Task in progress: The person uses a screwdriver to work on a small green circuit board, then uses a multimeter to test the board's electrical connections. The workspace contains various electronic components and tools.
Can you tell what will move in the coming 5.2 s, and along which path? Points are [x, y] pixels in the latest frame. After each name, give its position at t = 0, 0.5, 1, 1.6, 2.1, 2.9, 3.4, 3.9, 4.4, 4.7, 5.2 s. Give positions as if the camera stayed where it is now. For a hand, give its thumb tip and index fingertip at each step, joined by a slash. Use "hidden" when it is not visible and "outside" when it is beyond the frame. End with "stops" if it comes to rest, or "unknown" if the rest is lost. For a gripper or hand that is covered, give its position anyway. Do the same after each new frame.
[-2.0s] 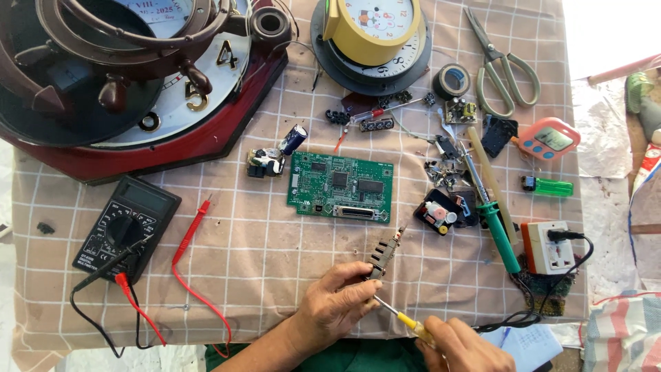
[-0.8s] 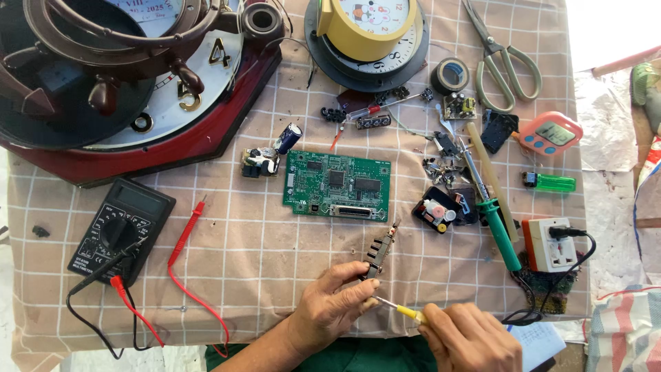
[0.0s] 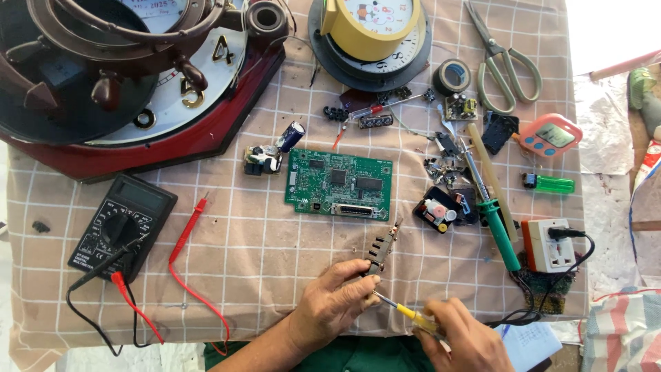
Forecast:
small narrow green circuit board: [379, 254] [381, 255] [385, 259] [390, 269] [359, 276] [369, 258] [373, 261] [380, 265] [391, 256] [405, 278] [390, 274]
yellow-handled screwdriver: [411, 315] [408, 316] [412, 315] [429, 289] [427, 303] [395, 321] [394, 320] [398, 324] [398, 323] [390, 324] [388, 324]
left hand: [375, 299]/[375, 281] [374, 299]/[376, 282] [377, 317]/[368, 270] [395, 301]/[384, 241] [380, 281]/[382, 254] [365, 240]/[390, 220] [368, 251]/[394, 226] [375, 256]/[398, 230] [392, 268]/[412, 238] [411, 298]/[429, 261] [396, 298]/[410, 258]
right hand: [418, 330]/[424, 308] [418, 324]/[409, 313] [418, 321]/[414, 308] [431, 301]/[407, 282] [431, 316]/[415, 298] [405, 325]/[402, 310] [405, 324]/[401, 311] [406, 327]/[407, 312] [403, 329]/[405, 313] [400, 335]/[400, 314] [389, 341]/[391, 322]

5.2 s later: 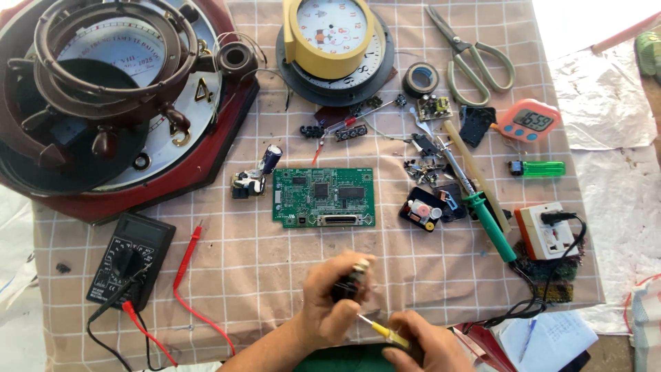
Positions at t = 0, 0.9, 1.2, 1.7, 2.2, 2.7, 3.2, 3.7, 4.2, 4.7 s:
small narrow green circuit board: [351, 283] [341, 289] [336, 289] [329, 270] [328, 273] [329, 278] [337, 291] [350, 324] [322, 305] [318, 269]
yellow-handled screwdriver: [385, 332] [382, 329] [381, 330] [382, 336] [381, 335] [381, 335] [377, 334] [373, 341] [363, 333] [394, 287]
left hand: [355, 305]/[373, 265] [342, 312]/[360, 264] [328, 312]/[354, 263] [309, 257]/[343, 237] [308, 267]/[340, 239] [312, 274]/[344, 247] [333, 312]/[356, 270] [344, 343]/[366, 296] [324, 327]/[331, 281] [313, 253]/[324, 250]
right hand: [387, 349]/[388, 330] [387, 338]/[390, 318] [379, 336]/[390, 318] [382, 340]/[394, 322] [384, 336]/[393, 322] [382, 338]/[393, 323] [378, 340]/[389, 326] [377, 340]/[379, 361] [372, 340]/[361, 332] [397, 295]/[395, 282]

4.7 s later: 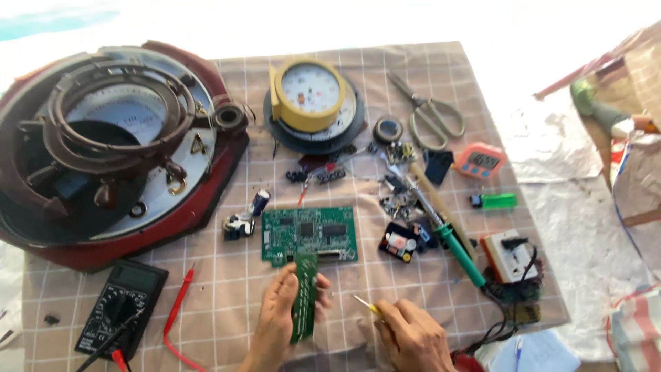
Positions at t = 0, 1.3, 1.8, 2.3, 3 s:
small narrow green circuit board: [305, 298] [330, 281] [322, 296] stops
yellow-handled screwdriver: [376, 311] [376, 271] [381, 273] [378, 275] [380, 281]
left hand: [300, 282]/[310, 279] [333, 287]/[318, 260] unknown
right hand: [378, 318]/[376, 306] [375, 275]/[379, 265] [382, 280]/[383, 265] [380, 285]/[379, 267] [382, 287]/[380, 270]

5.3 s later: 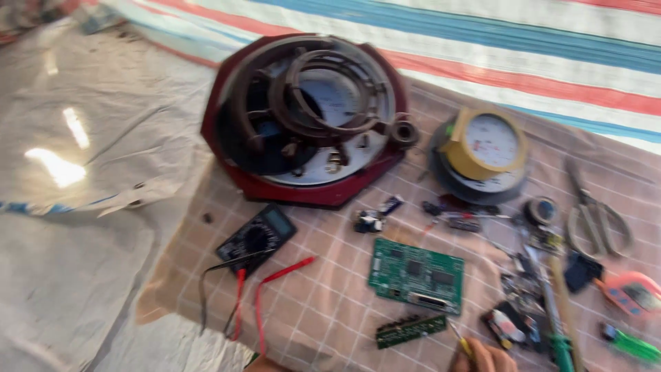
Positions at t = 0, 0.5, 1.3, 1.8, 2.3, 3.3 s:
yellow-handled screwdriver: [465, 346] [462, 346] [469, 341] [466, 337] [471, 339] [478, 340]
red multimeter probe: [289, 270] [289, 270] [289, 270] [289, 270] [289, 270] [355, 327]
right hand: [465, 346]/[470, 341] [462, 353]/[469, 337] [476, 370]/[479, 353] [474, 362]/[474, 348] [477, 362]/[477, 349] outside/[463, 367]

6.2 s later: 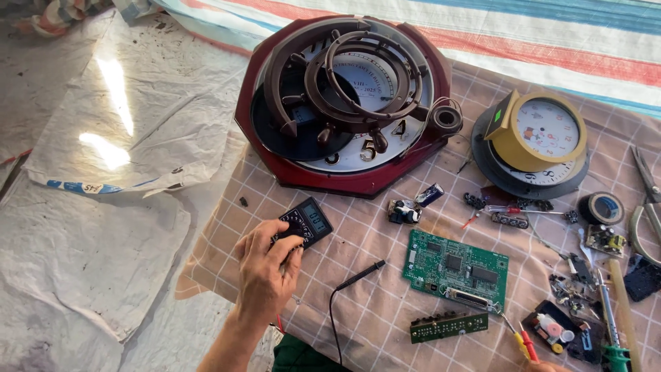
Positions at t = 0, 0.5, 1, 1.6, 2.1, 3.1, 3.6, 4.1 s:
red multimeter probe: hidden hidden [521, 350] [588, 326] [530, 293] [546, 338] [514, 312] [504, 302]
black multimeter probe: [359, 276] [371, 276] [367, 272] [436, 248] [437, 248] [440, 261] [425, 268] [438, 270]
left hand: [298, 248]/[301, 241] [331, 298]/[350, 295] [364, 278]/[368, 278] [437, 254]/[438, 251] [446, 251]/[446, 253] [452, 264]/[451, 267] [434, 271]/[435, 272] [443, 272]/[444, 268]

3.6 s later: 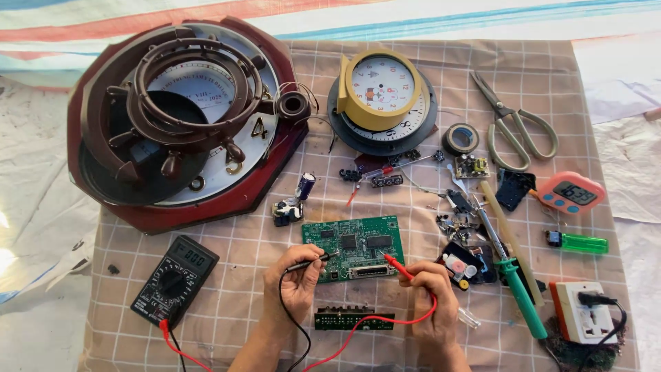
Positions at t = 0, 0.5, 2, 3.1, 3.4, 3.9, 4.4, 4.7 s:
left hand: [318, 262]/[319, 263] [324, 261]/[325, 256] [322, 260]/[324, 259] [318, 259]/[321, 259] [318, 259]/[320, 258] [317, 259]/[319, 258] [318, 259]/[320, 258] [305, 257]/[308, 253]

